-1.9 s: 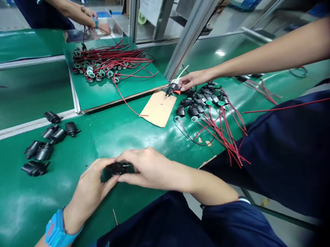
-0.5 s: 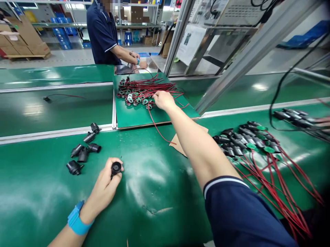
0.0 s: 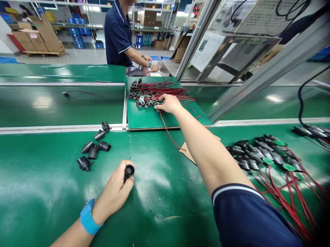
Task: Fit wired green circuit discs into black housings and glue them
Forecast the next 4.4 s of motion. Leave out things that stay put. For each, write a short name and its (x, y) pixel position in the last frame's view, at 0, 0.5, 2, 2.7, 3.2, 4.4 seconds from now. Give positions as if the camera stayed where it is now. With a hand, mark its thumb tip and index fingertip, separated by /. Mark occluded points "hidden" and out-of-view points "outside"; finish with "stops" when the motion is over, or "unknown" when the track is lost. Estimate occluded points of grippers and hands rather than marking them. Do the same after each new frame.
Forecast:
black housing: (129, 171) (118, 170) (141, 201) (153, 202) (152, 194) (263, 177)
wired green circuit disc: hidden (149, 117) (175, 191) (157, 188) (157, 188) (279, 190)
left hand: (131, 177)/(134, 171) (130, 167)/(133, 160) (155, 209)/(146, 194) (154, 210)/(156, 190) (149, 200)/(155, 186) (111, 155)/(115, 143)
right hand: (155, 108)/(159, 101) (147, 121)/(146, 116) (161, 190)/(160, 186) (161, 189)/(156, 187) (152, 197)/(150, 184) (267, 187)/(273, 181)

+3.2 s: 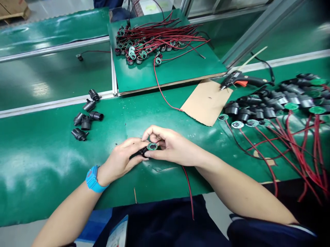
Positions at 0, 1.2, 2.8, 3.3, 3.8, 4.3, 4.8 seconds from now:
black housing: (144, 152) (279, 119) hidden hidden hidden hidden hidden
wired green circuit disc: (152, 146) (302, 131) hidden hidden hidden hidden hidden
black housing: (96, 116) hidden (117, 129) (116, 146) (123, 151) (129, 153) (128, 149)
wired green circuit disc: (158, 61) (158, 61) hidden (129, 151) (147, 154) (161, 149) (153, 156)
left hand: (146, 158)/(151, 145) (105, 124)/(107, 113) (122, 131)/(121, 123) (125, 147)/(132, 140) (141, 165)/(141, 145) (145, 170)/(143, 146) (145, 154)/(138, 146)
right hand: (146, 154)/(145, 144) (286, 130)/(297, 122) unknown

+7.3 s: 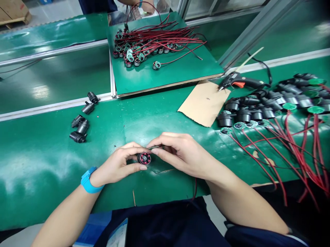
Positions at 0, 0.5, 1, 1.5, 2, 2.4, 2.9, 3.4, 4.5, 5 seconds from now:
black housing: (144, 158) (144, 154) (145, 159) (146, 158) (230, 124) (227, 124) (222, 124) (217, 125) stops
wired green circuit disc: (153, 147) (152, 146) (151, 153) (154, 157) (236, 134) hidden hidden hidden hidden hidden
black housing: (84, 127) (84, 127) (84, 127) (84, 127) (84, 126) (109, 129) (101, 129) (124, 158) (125, 157) (131, 159)
wired green circuit disc: (157, 65) (157, 65) (157, 65) (157, 65) (157, 65) (157, 65) (151, 62) (147, 159) (150, 160) (165, 149)
left hand: (148, 169)/(153, 155) (145, 161)/(150, 148) (145, 165)/(153, 154) (146, 165)/(141, 147) (92, 131)/(85, 129) (112, 133)/(110, 126) (94, 120)/(100, 116) (131, 162)/(142, 145) (143, 160)/(144, 145) (148, 171)/(142, 160)
right hand: (152, 151)/(144, 150) (151, 150)/(141, 145) (145, 163)/(142, 151) (150, 165)/(146, 153) (223, 129)/(234, 125) (173, 79)/(169, 70) (145, 69)/(147, 65) (134, 168)/(132, 151) (141, 154)/(141, 150) (151, 149)/(151, 147)

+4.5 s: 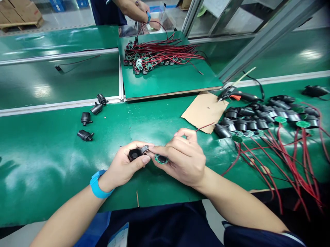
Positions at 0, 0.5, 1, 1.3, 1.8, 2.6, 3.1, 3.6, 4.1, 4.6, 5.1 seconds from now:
black housing: (135, 155) (140, 158) (150, 150) (152, 152) (150, 153) (148, 148) (199, 135) (216, 133) stops
wired green circuit disc: (161, 158) (176, 148) (175, 148) (162, 147) (156, 144) (155, 144) (210, 139) hidden hidden hidden hidden
black housing: (85, 135) (85, 135) (85, 135) (85, 135) (85, 135) (85, 135) (96, 133) (107, 130) (112, 131) (130, 145) (137, 151)
wired green circuit disc: hidden hidden hidden hidden hidden hidden hidden hidden (134, 98) (153, 144) (172, 143)
left hand: (153, 159)/(152, 145) (156, 170)/(149, 160) (150, 157)/(155, 143) (153, 161)/(157, 146) (153, 161)/(155, 145) (148, 154)/(153, 143) (99, 131)/(102, 125) (107, 136)/(108, 129) (118, 126)/(121, 123) (139, 148)/(141, 143) (148, 159)/(143, 149)
right hand: (152, 153)/(152, 149) (162, 149)/(161, 147) (173, 150)/(171, 145) (158, 151)/(153, 144) (159, 149)/(151, 144) (151, 152)/(149, 144) (197, 141)/(205, 136) (160, 82)/(158, 78) (135, 102)/(134, 100) (154, 145)/(142, 139) (156, 145)/(155, 142)

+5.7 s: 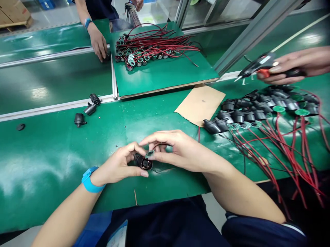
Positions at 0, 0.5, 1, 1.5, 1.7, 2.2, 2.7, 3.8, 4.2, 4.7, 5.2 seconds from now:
black housing: (143, 163) (141, 149) (144, 153) (144, 153) (154, 151) (205, 130) hidden (200, 131) stops
wired green circuit disc: (150, 153) (147, 146) (151, 152) (151, 151) (162, 154) (221, 136) hidden (216, 137) stops
black housing: (90, 109) (90, 109) (90, 109) (90, 109) (90, 109) (90, 109) (110, 127) hidden hidden (126, 163) (129, 152)
wired green circuit disc: hidden hidden hidden hidden hidden hidden (131, 65) (156, 149) (150, 156) (158, 144) (157, 151)
left hand: (149, 176)/(146, 158) (142, 155)/(147, 144) (142, 158)/(148, 147) (144, 159)/(148, 148) (156, 155)/(160, 145) (95, 111)/(84, 102) (96, 120)/(99, 115) (140, 162)/(137, 147) (145, 157)/(141, 141) (128, 171)/(130, 157) (143, 158)/(132, 148)
right hand: (150, 159)/(138, 149) (150, 147)/(141, 140) (149, 155)/(143, 142) (152, 157)/(148, 144) (184, 158)/(176, 151) (209, 125)/(209, 118) (132, 60)/(128, 63) (142, 153)/(138, 146) (145, 152)/(137, 151) (147, 143)/(144, 141) (143, 151)/(142, 149)

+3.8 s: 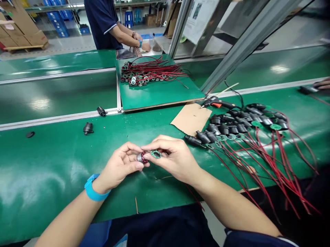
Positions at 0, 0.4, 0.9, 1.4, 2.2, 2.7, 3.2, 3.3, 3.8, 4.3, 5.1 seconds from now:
black housing: hidden hidden (127, 169) (131, 158) (138, 156) (141, 158) (178, 144) (182, 139) stops
wired green circuit disc: (156, 154) (150, 162) (157, 151) (157, 158) (143, 152) (147, 159) (192, 148) (192, 148) (192, 148) (192, 148) hidden
black housing: (88, 128) (88, 128) (88, 128) (88, 128) (88, 128) (88, 128) (88, 128) (88, 128) (90, 128) (113, 134) (128, 158)
wired green circuit disc: hidden hidden hidden hidden hidden hidden hidden hidden (147, 83) (135, 96) (152, 160)
left hand: (143, 163)/(140, 152) (147, 161)/(143, 147) (130, 177)/(132, 163) (144, 164)/(135, 154) (146, 161)/(140, 152) (142, 160)/(144, 156) (171, 142)/(169, 126) (143, 119)/(139, 111) (114, 125)/(111, 125) (116, 133)/(117, 128) (148, 170)/(140, 161)
right hand: (145, 156)/(141, 149) (147, 156)/(141, 154) (149, 149)/(146, 147) (145, 155)/(144, 153) (147, 156)/(140, 148) (143, 161)/(143, 152) (191, 148)/(190, 134) (192, 138)/(190, 128) (146, 87)/(144, 84) (135, 94)/(133, 93) (150, 157)/(141, 157)

